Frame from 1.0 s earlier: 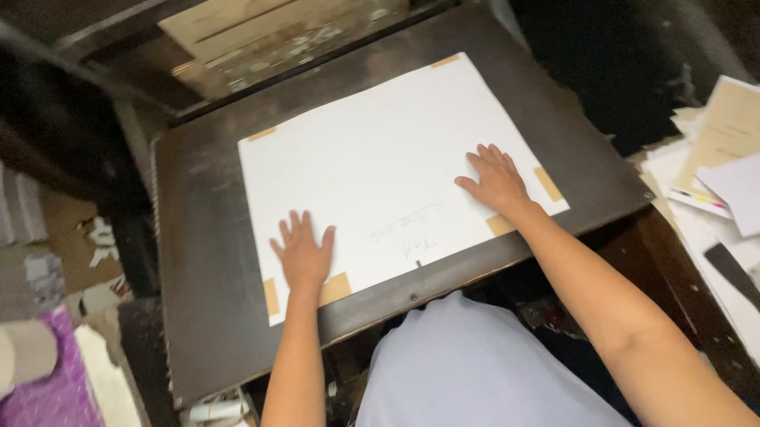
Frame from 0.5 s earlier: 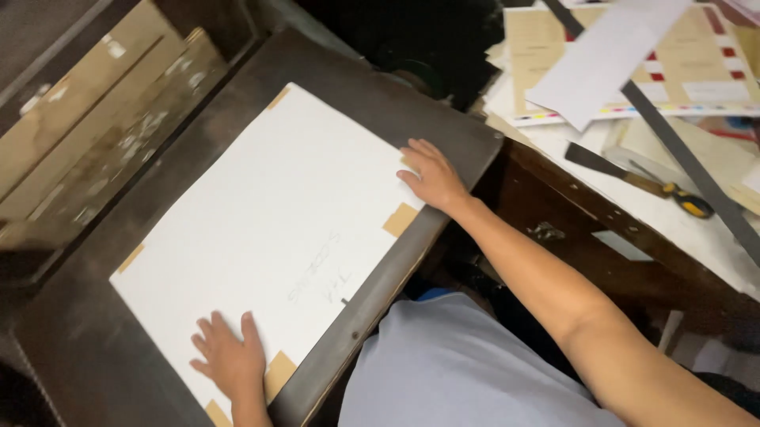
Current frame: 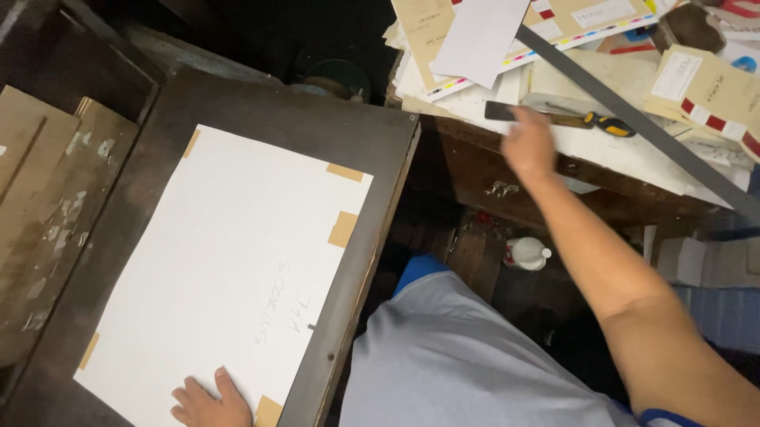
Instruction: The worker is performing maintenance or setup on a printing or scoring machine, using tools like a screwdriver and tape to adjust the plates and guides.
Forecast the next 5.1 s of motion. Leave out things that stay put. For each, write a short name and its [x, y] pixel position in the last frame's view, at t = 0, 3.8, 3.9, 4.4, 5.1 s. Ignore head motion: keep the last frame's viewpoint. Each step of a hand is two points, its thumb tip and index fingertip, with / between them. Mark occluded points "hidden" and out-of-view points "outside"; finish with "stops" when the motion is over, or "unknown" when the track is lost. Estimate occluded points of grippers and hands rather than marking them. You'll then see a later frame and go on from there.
long screwdriver with yellow-striped black handle: hidden hidden [531, 58] [417, 78] [394, 69]
left hand: [219, 373]/[188, 383] [383, 224]/[357, 208] [399, 187]/[373, 162] [414, 123]/[412, 113] [402, 116]/[399, 106]

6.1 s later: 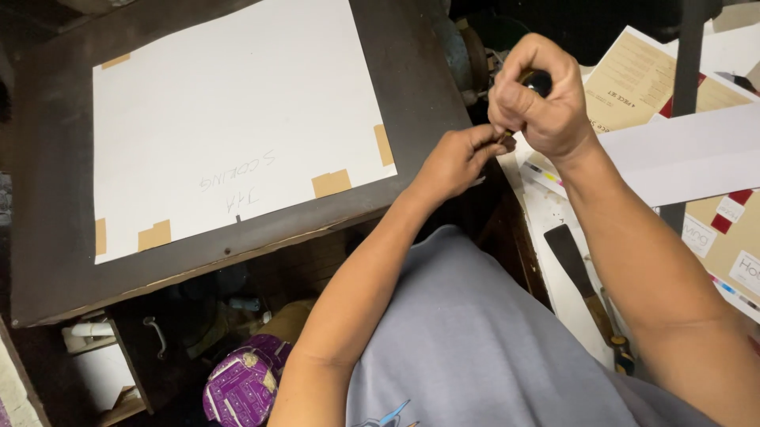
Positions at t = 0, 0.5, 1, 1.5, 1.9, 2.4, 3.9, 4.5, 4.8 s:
long screwdriver with yellow-striped black handle: [522, 101] [527, 100] [500, 108] [538, 105] [527, 120] [660, 161] [580, 384] [645, 411] [616, 392]
left hand: [504, 148]/[504, 137] [508, 147]/[494, 142] [500, 144]/[501, 131] [510, 151]/[503, 142] [493, 167]/[499, 147] [483, 170]/[487, 169] [562, 335]/[545, 343] [498, 293]/[489, 294] [458, 306]/[464, 288]
right hand: [502, 83]/[514, 86] [536, 66]/[515, 83] [521, 106]/[502, 52] [515, 106]/[541, 68] [529, 113]/[554, 68] [721, 152]/[734, 103] [574, 363]/[585, 362] [634, 391]/[663, 398] [599, 377]/[625, 366]

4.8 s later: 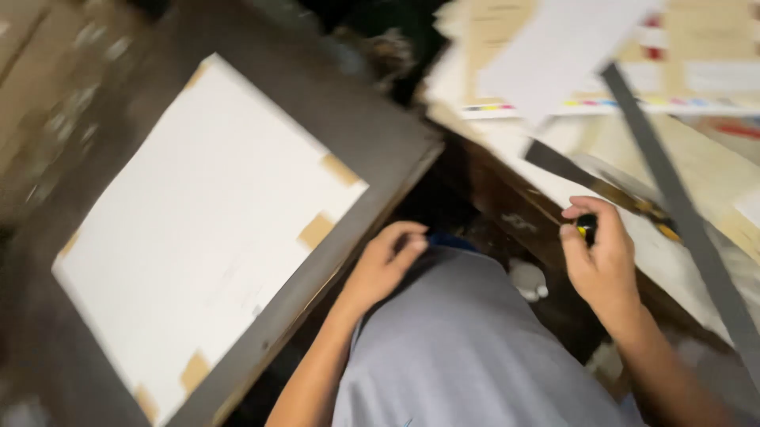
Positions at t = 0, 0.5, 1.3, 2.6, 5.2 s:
long screwdriver with yellow-striped black handle: [584, 228] [144, 373] outside outside [354, 328]
left hand: [422, 244]/[420, 229] [203, 352]/[177, 330] outside outside [259, 348]/[275, 346]
right hand: [565, 225]/[577, 203] [143, 365]/[120, 344] outside outside [332, 341]/[334, 324]

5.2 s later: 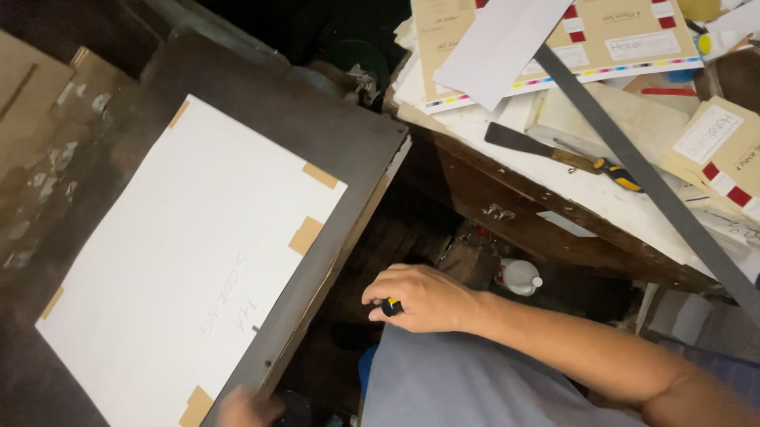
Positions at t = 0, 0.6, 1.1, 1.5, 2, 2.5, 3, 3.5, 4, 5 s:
long screwdriver with yellow-striped black handle: [391, 306] [543, 207] [555, 188] [550, 172] [564, 202] [444, 134] [471, 142] [484, 135] [478, 148] [478, 111]
screwdriver with black and orange grip: [600, 166] [600, 166] [600, 166] [600, 166] [600, 166] [600, 166] [600, 166] [582, 153] [581, 209] [625, 237]
putty knife with wooden handle: [544, 149] [544, 149] [544, 149] [544, 149] [544, 149] [544, 149] [544, 149] [544, 149] [537, 131] [600, 224]
left hand: [286, 359]/[300, 356] [530, 175]/[526, 183] [558, 144]/[556, 152] [550, 146]/[548, 138] [565, 204]/[580, 169] [468, 123]/[468, 108] [482, 119]/[497, 105] [487, 116]/[503, 96] [496, 138]/[513, 103] [483, 119]/[487, 95]
right hand: [372, 320]/[371, 305] [536, 187]/[539, 182] [567, 148]/[575, 139] [561, 148]/[570, 137] [577, 171]/[589, 156] [660, 156]/[662, 146] [589, 167]/[608, 144] [588, 164]/[605, 151] [566, 193]/[580, 187] [602, 218]/[613, 211]

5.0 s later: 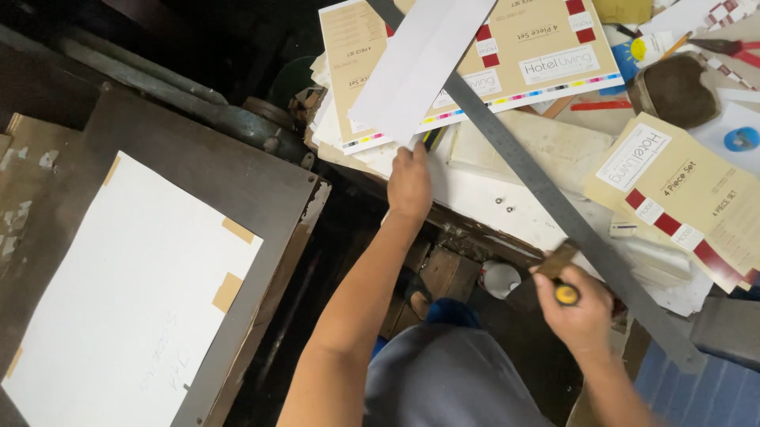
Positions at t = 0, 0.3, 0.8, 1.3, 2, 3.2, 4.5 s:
long screwdriver with yellow-striped black handle: [425, 145] [421, 153] [389, 143] stops
screwdriver with black and orange grip: [565, 293] [486, 269] [259, 327] [253, 319] [249, 308] [264, 214] [372, 188]
putty knife with wooden handle: [555, 263] [479, 247] [306, 278] [267, 367] [299, 301] [294, 216] [331, 205]
left hand: [417, 171]/[416, 145] [416, 174]/[410, 149] [371, 294]/[334, 260] [313, 357]/[293, 335] [329, 303]/[312, 286] [297, 205]/[309, 205] [349, 340]/[350, 328]
right hand: [542, 272]/[551, 264] [481, 262]/[490, 243] [352, 255]/[358, 241] [339, 248]/[337, 243] [340, 242]/[341, 224] [318, 203]/[314, 189] [405, 159]/[410, 140]

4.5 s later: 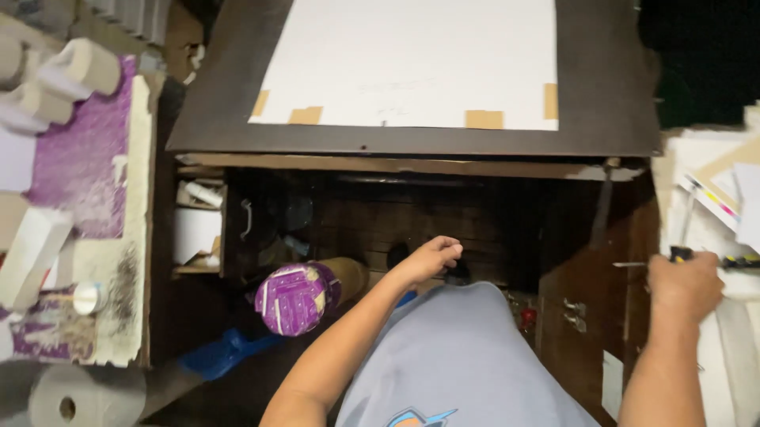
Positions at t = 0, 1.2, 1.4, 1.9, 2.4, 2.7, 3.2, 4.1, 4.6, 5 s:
long screwdriver with yellow-striped black handle: [722, 262] [509, 166] [335, 167] [223, 244] [235, 196] [234, 183] [212, 169] hidden hidden hidden
screwdriver with black and orange grip: [682, 247] [501, 262] [334, 208] [229, 197] [211, 184] [211, 170] [212, 170] [525, 331] outside outside
dark metal plate with taped white sheet: [413, 36] [413, 36] [413, 36] [413, 36] [358, 67] [345, 68] [335, 49] [382, 91] stops
left hand: [458, 248]/[458, 244] [434, 216]/[453, 198] [305, 190]/[314, 184] [189, 248]/[195, 239] [186, 202]/[197, 202] [186, 184]/[197, 190] [191, 163]/[192, 171] [347, 204]/[338, 176] [355, 205]/[347, 188] [323, 216]/[315, 201]
right hand: [662, 264]/[689, 264] [485, 263]/[484, 254] [323, 222]/[332, 206] [225, 188]/[226, 203] [205, 160]/[205, 179] [200, 175]/[208, 181] [199, 174]/[209, 180] [511, 341]/[519, 331] outside outside

